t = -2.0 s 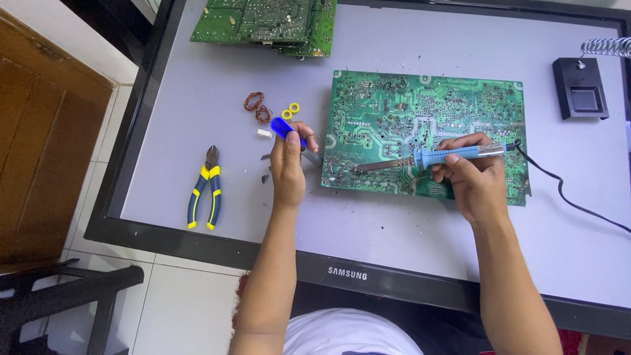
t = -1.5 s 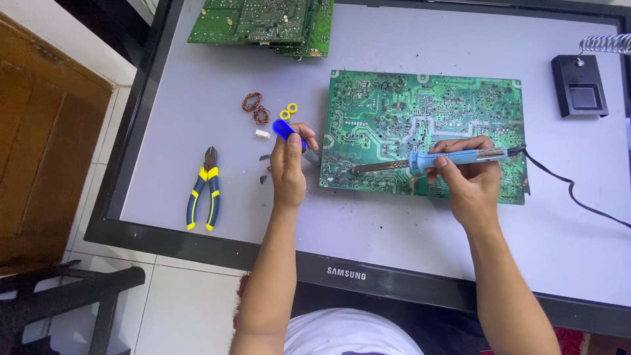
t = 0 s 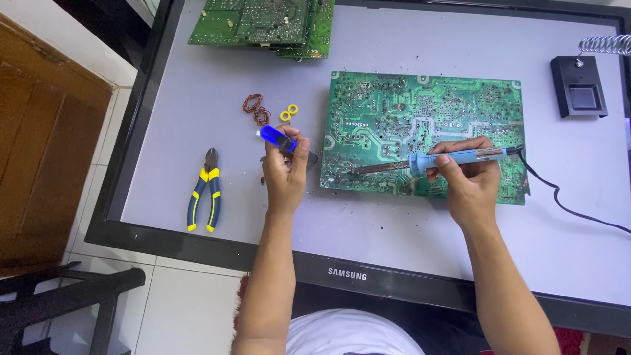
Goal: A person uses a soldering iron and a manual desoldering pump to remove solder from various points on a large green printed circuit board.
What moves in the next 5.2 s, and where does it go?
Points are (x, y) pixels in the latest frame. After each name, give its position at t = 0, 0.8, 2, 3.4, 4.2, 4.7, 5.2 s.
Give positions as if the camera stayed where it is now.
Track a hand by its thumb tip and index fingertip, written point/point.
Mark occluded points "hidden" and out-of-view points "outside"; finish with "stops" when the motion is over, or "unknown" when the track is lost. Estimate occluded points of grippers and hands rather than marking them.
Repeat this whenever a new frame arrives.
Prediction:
light blue soldering iron: (432, 161) (432, 162) (432, 161) (437, 156) (430, 162) (421, 161) (423, 151)
blue and silver desoldering pump: (290, 146) (291, 145) (304, 153) (286, 139) (302, 143) (302, 135) (297, 138)
left hand: (303, 141)/(297, 137) (306, 141)/(296, 135) (321, 152)/(312, 141) (296, 131)/(292, 129) (278, 128)/(311, 147) (301, 128)/(318, 126) (304, 135)/(307, 127)
right hand: (440, 154)/(450, 149) (440, 155)/(451, 149) (432, 158)/(445, 150) (448, 146)/(456, 143) (428, 159)/(447, 150) (413, 166)/(427, 153) (413, 155)/(431, 139)

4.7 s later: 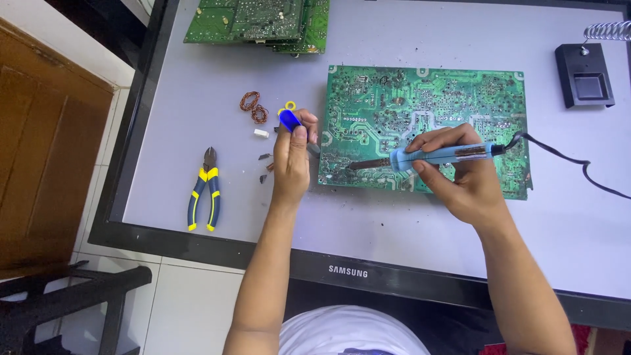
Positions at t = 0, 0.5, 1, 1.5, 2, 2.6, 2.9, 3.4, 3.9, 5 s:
light blue soldering iron: (420, 157) (423, 146) (421, 152) (434, 151) (438, 151) (437, 142) (427, 144) stops
blue and silver desoldering pump: (299, 133) (294, 136) (274, 136) (301, 151) (325, 148) (284, 140) (295, 139) (299, 141) (301, 133) (302, 141)
left hand: (297, 126)/(315, 124) (301, 133)/(304, 125) (279, 131)/(273, 116) (314, 151)/(313, 134) (339, 151)/(339, 136) (291, 133)/(286, 120) (287, 133)/(305, 133) (287, 131)/(317, 143) (302, 131)/(319, 126) (315, 139)/(300, 116)
right hand: (412, 162)/(426, 149) (412, 151)/(430, 134) (417, 156)/(431, 142) (431, 150)/(445, 138) (436, 149)/(452, 138) (443, 138)/(459, 129) (432, 139)/(446, 130) (430, 132)/(448, 130) stops

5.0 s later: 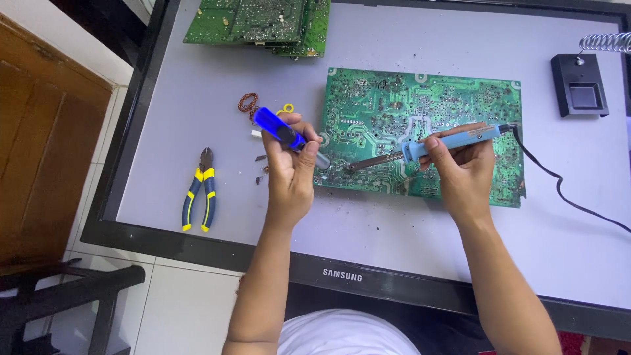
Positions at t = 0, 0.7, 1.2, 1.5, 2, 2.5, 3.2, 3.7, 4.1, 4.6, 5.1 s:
light blue soldering iron: (423, 148) (437, 145) (433, 146) (430, 148) (429, 147) (420, 151) (418, 138) (427, 147) (425, 139) (406, 112) (407, 113)
blue and silver desoldering pump: (298, 144) (329, 152) (274, 140) (282, 142) (293, 151) (290, 147) (290, 134) (283, 145) (288, 138) stops
left hand: (311, 142)/(296, 119) (342, 150)/(341, 145) (280, 129)/(271, 125) (281, 132)/(285, 133) (267, 152)/(303, 152) (276, 139)/(302, 152) (289, 131)/(304, 131) (255, 144)/(289, 144) (280, 129)/(300, 133) (286, 129)/(300, 130) (288, 129)/(304, 132)
right hand: (428, 138)/(444, 134) (445, 135)/(460, 132) (440, 134)/(456, 130) (436, 137)/(453, 130) (432, 140)/(449, 132) (412, 148)/(437, 135) (423, 130)/(437, 127) (433, 140)/(447, 136) (434, 138)/(445, 125) (414, 110)/(419, 84) (413, 111)/(418, 88)

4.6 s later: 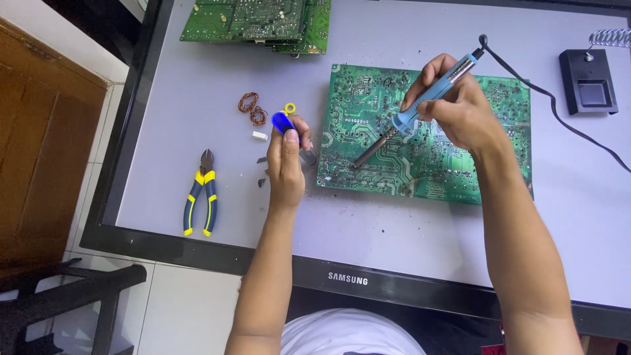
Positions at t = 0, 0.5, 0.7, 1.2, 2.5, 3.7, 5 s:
light blue soldering iron: (414, 112) (416, 113) (430, 120) (399, 108) (357, 92) (431, 141) (432, 151)
blue and silver desoldering pump: (295, 139) (295, 137) (296, 139) (292, 146) (285, 141) stops
left hand: (291, 132)/(306, 133) (294, 132)/(310, 134) (292, 134)/(309, 137) (275, 138)/(302, 156) (280, 134)/(294, 132) stops
right hand: (422, 110)/(429, 84) (422, 111)/(427, 88) (435, 108)/(446, 89) (403, 93)/(410, 74) (349, 75)/(363, 58) (446, 127)/(464, 119) (447, 140)/(468, 133)

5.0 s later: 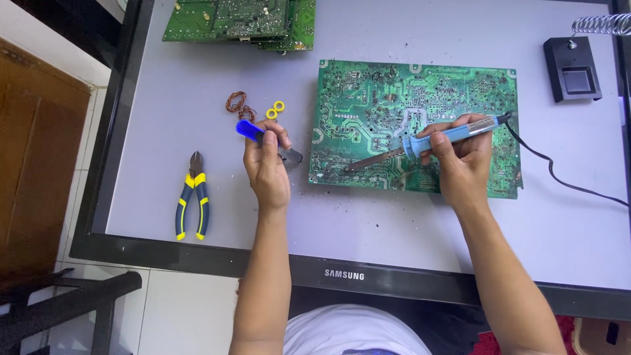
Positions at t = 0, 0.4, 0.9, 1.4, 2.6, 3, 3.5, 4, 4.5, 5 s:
light blue soldering iron: (422, 144) (435, 139) (434, 149) (439, 151) (507, 121) (540, 124) (519, 141) (521, 131) (519, 141) (527, 133)
blue and silver desoldering pump: (271, 143) (271, 144) (272, 144) (272, 143) (290, 132) (294, 129) (290, 137) (267, 119) stops
left hand: (267, 133)/(279, 129) (268, 133)/(280, 132) (269, 133)/(281, 133) (269, 133)/(281, 133) (311, 110)/(309, 110) (314, 114)/(314, 108) (311, 123)/(311, 114) (274, 95)/(269, 95) (275, 95)/(256, 95) (275, 98)/(255, 102)
right hand: (436, 132)/(456, 125) (451, 126)/(471, 121) (448, 138)/(468, 128) (451, 140)/(469, 127) (531, 118)/(543, 117) (574, 118)/(578, 124) (550, 133)/(555, 134) (557, 114)/(567, 115) (556, 127)/(567, 125) (562, 126)/(573, 134)

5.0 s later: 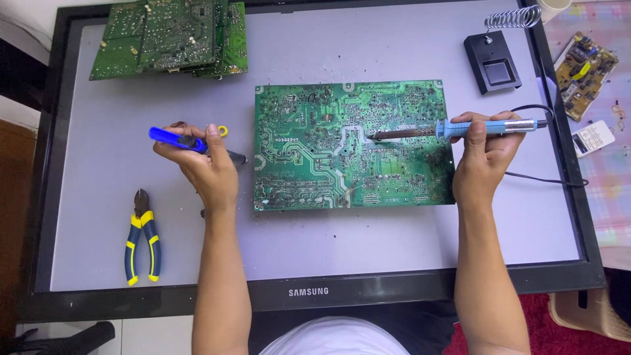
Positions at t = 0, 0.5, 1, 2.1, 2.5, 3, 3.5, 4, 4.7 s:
light blue soldering iron: (454, 130) (454, 133) (442, 149) (445, 147) (453, 136) (453, 117) (454, 114) (453, 117) (448, 122)
blue and silver desoldering pump: (202, 146) (201, 143) (198, 143) (193, 144) (191, 144) (188, 145) (186, 145) stops
left hand: (206, 128)/(185, 135) (207, 133)/(191, 129) (204, 131)/(191, 131) (199, 133)/(184, 133) (196, 133)/(182, 133) (192, 133)/(179, 132) stops
right hand: (480, 120)/(493, 127) (480, 122)/(493, 129) (454, 150)/(478, 148) (461, 146)/(485, 144) (478, 128)/(494, 131) (484, 101)/(485, 105) (483, 99)/(487, 103) (481, 102)/(488, 105) (471, 112)/(483, 110)

